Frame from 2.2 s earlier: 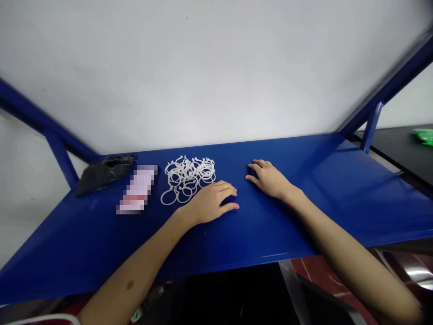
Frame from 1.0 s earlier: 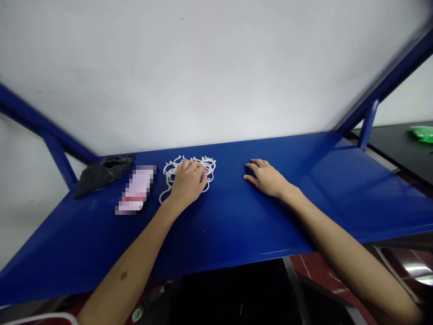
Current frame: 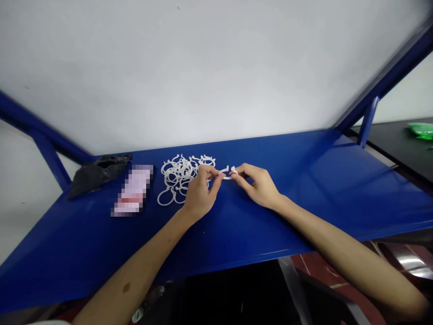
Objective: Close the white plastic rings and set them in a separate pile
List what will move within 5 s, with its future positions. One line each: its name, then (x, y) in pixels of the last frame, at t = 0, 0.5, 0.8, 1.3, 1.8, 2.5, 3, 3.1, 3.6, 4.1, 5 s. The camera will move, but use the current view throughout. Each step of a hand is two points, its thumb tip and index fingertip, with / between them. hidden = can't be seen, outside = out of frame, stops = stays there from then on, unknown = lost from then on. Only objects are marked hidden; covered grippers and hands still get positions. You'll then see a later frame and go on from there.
white plastic ring: (225, 174) (229, 179) (227, 183) (234, 178) (267, 164) (264, 167) stops
white plastic ring: hidden hidden hidden hidden hidden (228, 182) (227, 185) (227, 185) (228, 187) (264, 162) (264, 165)
left hand: (221, 176)/(217, 173) (223, 174)/(224, 175) (221, 177)/(224, 181) (221, 179)/(219, 175) (207, 172)/(204, 175) (233, 190)/(229, 191) (224, 181)/(232, 181) (224, 182)/(234, 179) (229, 187)/(232, 190) (209, 175)/(208, 176) (221, 173)/(223, 177)
right hand: (233, 175)/(233, 177) (232, 176)/(232, 175) (231, 179)/(233, 184) (234, 174)/(232, 177) (254, 159)/(255, 156) (231, 180)/(232, 182) (230, 186)/(231, 188) (230, 185)/(232, 188) (232, 186)/(228, 189) (265, 156)/(264, 157) (235, 178)/(230, 173)

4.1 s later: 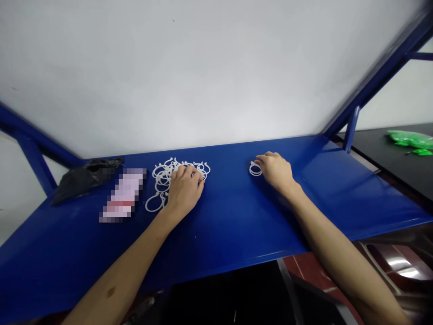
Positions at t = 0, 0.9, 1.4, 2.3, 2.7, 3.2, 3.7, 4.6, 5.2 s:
white plastic ring: hidden (218, 181) (219, 187) (261, 163) (258, 165) stops
white plastic ring: hidden hidden hidden (214, 172) (222, 180) (216, 184) (217, 184) (257, 166) (255, 167)
white plastic ring: hidden hidden hidden hidden hidden hidden hidden (214, 170) (222, 183)
left hand: (202, 179)/(202, 180) (214, 177)/(215, 181) (214, 185)/(216, 190) (212, 179)/(213, 180) (223, 187)/(222, 184) (216, 177)/(218, 177) (218, 180)/(222, 178) (211, 176)/(213, 178) (217, 179)/(218, 178)
right hand: (258, 161)/(256, 161) (227, 182)/(222, 177) (228, 191)/(222, 193) (254, 156)/(254, 154) (225, 179)/(223, 175) (222, 185)/(221, 183) (224, 186)/(221, 188) (255, 158)/(256, 156) (224, 183)/(224, 176)

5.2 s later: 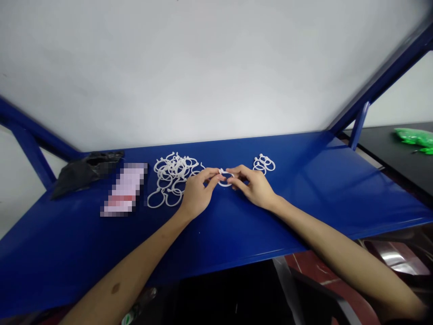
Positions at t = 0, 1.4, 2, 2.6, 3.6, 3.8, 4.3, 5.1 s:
white plastic ring: (225, 179) (225, 182) (250, 162) hidden hidden hidden hidden hidden
white plastic ring: hidden hidden hidden (203, 163) (223, 186) (227, 182) (266, 159) hidden
white plastic ring: hidden hidden hidden hidden (200, 178) (200, 179) (202, 181) (222, 181)
left hand: (221, 175)/(222, 174) (221, 177)/(225, 181) (207, 174)/(208, 165) (209, 169)/(206, 172) (217, 180)/(220, 184) (221, 180)/(221, 181) (201, 176)/(203, 174) (215, 176)/(217, 172)
right hand: (228, 179)/(227, 172) (229, 178)/(230, 180) (250, 156)/(247, 157) (245, 162)/(242, 157) (231, 188)/(222, 186) (233, 181)/(223, 179) (269, 153)/(267, 154) (224, 184)/(225, 176)

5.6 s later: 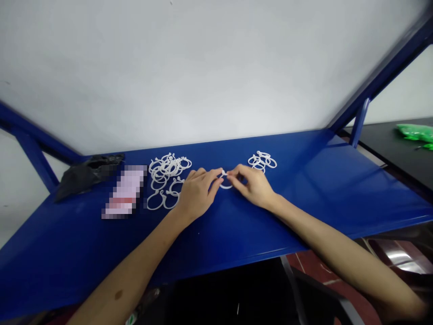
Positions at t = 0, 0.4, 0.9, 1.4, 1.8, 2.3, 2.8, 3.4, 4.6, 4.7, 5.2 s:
white plastic ring: (226, 181) (263, 156) hidden hidden hidden hidden hidden hidden hidden hidden hidden
white plastic ring: hidden hidden (196, 157) (222, 174) (221, 185) (263, 157) hidden hidden hidden hidden hidden
white plastic ring: hidden hidden hidden (187, 163) (187, 163) (187, 163) (190, 161) (224, 175) (268, 161) hidden hidden
left hand: (220, 179)/(223, 172) (185, 168)/(183, 162) (195, 161)/(193, 155) (216, 173)/(220, 168) (218, 181)/(220, 184) (193, 170)/(191, 166) (192, 166)/(194, 169) (225, 185)/(228, 186) (194, 171)/(191, 168) (193, 171)/(190, 170) (197, 166)/(196, 170)
right hand: (230, 175)/(231, 181) (266, 150)/(265, 152) (262, 146)/(260, 146) (229, 174)/(227, 170) (229, 186)/(222, 187) (263, 153)/(258, 155) (271, 157)/(267, 156) (228, 176)/(230, 173) (269, 156)/(267, 156) (270, 160)/(268, 160) (268, 152)/(266, 152)

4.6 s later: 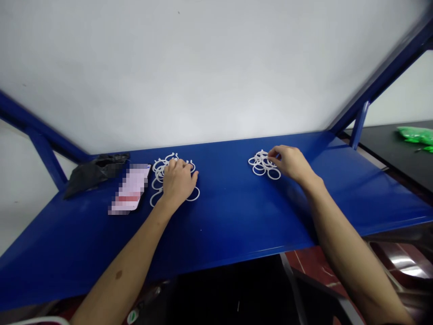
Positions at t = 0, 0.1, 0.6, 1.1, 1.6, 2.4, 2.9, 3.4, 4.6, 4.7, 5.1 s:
white plastic ring: hidden hidden (196, 165) (226, 176) (224, 184) (261, 160) hidden hidden hidden hidden hidden
white plastic ring: hidden hidden hidden hidden hidden hidden (187, 172) (213, 170) (258, 155) (258, 154) hidden
left hand: (197, 171)/(193, 168) (196, 171)/(193, 171) (200, 167)/(199, 170) (227, 182)/(224, 183) (221, 179)/(226, 180) (193, 171)/(194, 165) (192, 172)/(193, 170) (203, 167)/(209, 161) (199, 173)/(195, 170) (199, 173)/(198, 172) (201, 174)/(202, 178)
right hand: (270, 157)/(268, 157) (271, 161)/(269, 161) (269, 153)/(267, 153) (230, 178)/(230, 178) (231, 186)/(228, 189) (257, 155)/(254, 155) (257, 157)/(254, 156) (234, 176)/(230, 166) (261, 152)/(259, 152) stops

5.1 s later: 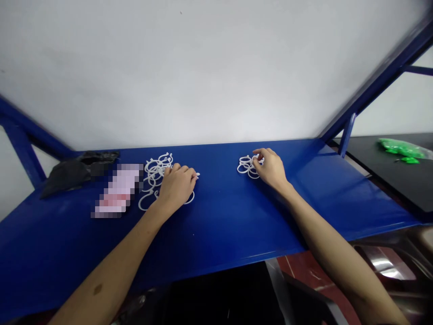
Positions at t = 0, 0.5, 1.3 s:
white plastic ring: (192, 179) (218, 185) (231, 174)
left hand: (195, 176)/(196, 180) (215, 179)/(217, 180) (206, 175)/(209, 169)
right hand: (255, 159)/(252, 154) (223, 184)/(219, 178) (231, 169)/(229, 173)

